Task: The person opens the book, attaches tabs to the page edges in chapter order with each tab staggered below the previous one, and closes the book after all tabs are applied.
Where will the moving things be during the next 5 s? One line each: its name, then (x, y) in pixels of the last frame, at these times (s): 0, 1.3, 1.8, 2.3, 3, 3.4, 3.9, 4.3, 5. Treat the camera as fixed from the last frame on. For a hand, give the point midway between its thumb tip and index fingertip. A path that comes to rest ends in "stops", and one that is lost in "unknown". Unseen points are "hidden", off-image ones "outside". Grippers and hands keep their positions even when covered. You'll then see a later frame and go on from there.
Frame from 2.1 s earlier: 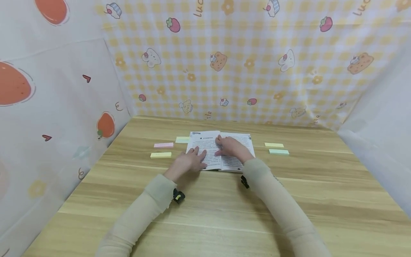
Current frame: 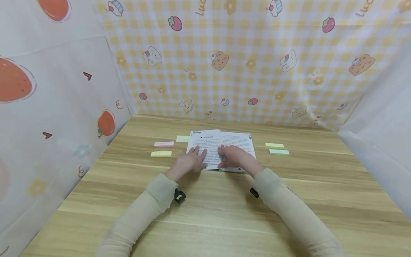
right hand: (216, 161) (220, 152) (230, 152) (239, 156) (244, 162) stops

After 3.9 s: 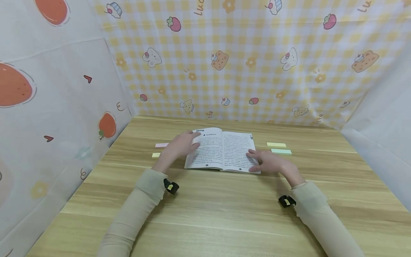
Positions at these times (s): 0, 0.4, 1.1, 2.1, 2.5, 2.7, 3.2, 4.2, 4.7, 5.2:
pink sticky tab pad: (164, 145) (164, 145) (164, 145) (165, 145) (165, 144) (165, 143) (169, 138) (185, 127) (197, 130) (210, 135)
left hand: (198, 139) (188, 135) (170, 136) (159, 147) (159, 147) (159, 146) (162, 140) (178, 131) (190, 133) (203, 137)

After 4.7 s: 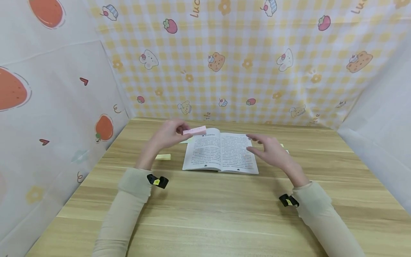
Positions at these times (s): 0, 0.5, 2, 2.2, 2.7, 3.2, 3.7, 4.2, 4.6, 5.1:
pink sticky tab pad: (195, 131) (208, 136) (225, 149) (225, 149) (225, 149) (225, 149) (223, 147) (224, 144) (232, 143) (246, 144)
single pink sticky tab: hidden hidden hidden hidden hidden (227, 148) (232, 141) (240, 136) (248, 129) (257, 126)
left hand: (188, 135) (201, 138) (219, 151) (219, 152) (219, 151) (219, 151) (216, 148) (218, 146) (226, 145) (240, 146)
right hand: (246, 142) (241, 142) (231, 150) (230, 151) (230, 151) (230, 151) (237, 144) (245, 138) (255, 132) (265, 128)

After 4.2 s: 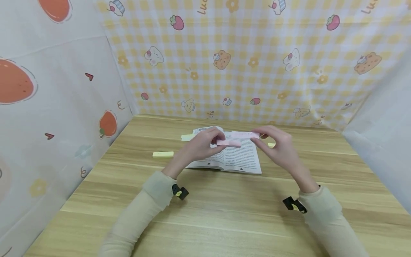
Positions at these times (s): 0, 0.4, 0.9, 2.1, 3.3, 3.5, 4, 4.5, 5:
pink sticky tab pad: (229, 143) (237, 142) (251, 144) (278, 152) (285, 163) stops
single pink sticky tab: (245, 135) (254, 129) (263, 125) (289, 117) (290, 117) (290, 117) (289, 117) (288, 118) (282, 120)
left hand: (223, 145) (231, 144) (245, 145) (273, 153) (280, 163) (279, 163) (280, 160) (273, 150) (263, 146)
right hand: (250, 137) (260, 132) (270, 128) (296, 119) (296, 118) (296, 118) (296, 119) (295, 119) (287, 122)

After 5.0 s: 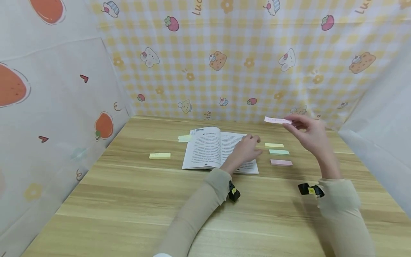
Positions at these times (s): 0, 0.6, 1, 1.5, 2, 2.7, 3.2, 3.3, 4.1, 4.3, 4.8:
single pink sticky tab: (278, 121) (267, 126) (262, 134) (259, 141) (258, 145) (258, 146) (258, 148) (258, 147) hidden hidden hidden
left hand: (260, 146) (250, 144) (246, 145) (244, 146) (245, 149) stops
right hand: (283, 122) (271, 126) (266, 133) (262, 141) (261, 144) (261, 145) (262, 142) (260, 143) (249, 152) stops

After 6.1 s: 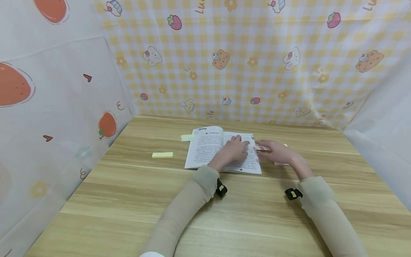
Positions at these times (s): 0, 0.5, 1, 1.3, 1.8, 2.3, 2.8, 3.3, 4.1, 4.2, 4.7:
single pink sticky tab: (261, 148) (261, 148) (261, 148) (261, 148) (261, 148) (261, 148) (261, 148) (261, 149) (255, 151) (255, 151) (251, 152)
left hand: (247, 147) (243, 143) (236, 144) (231, 145) (222, 147) (215, 151) (210, 154) (209, 155) (212, 157) (213, 157) (223, 157)
right hand: (255, 147) (256, 148) (256, 152) (254, 154) (252, 162) (253, 167) (254, 168) (252, 168) (243, 167) (242, 167) (237, 166)

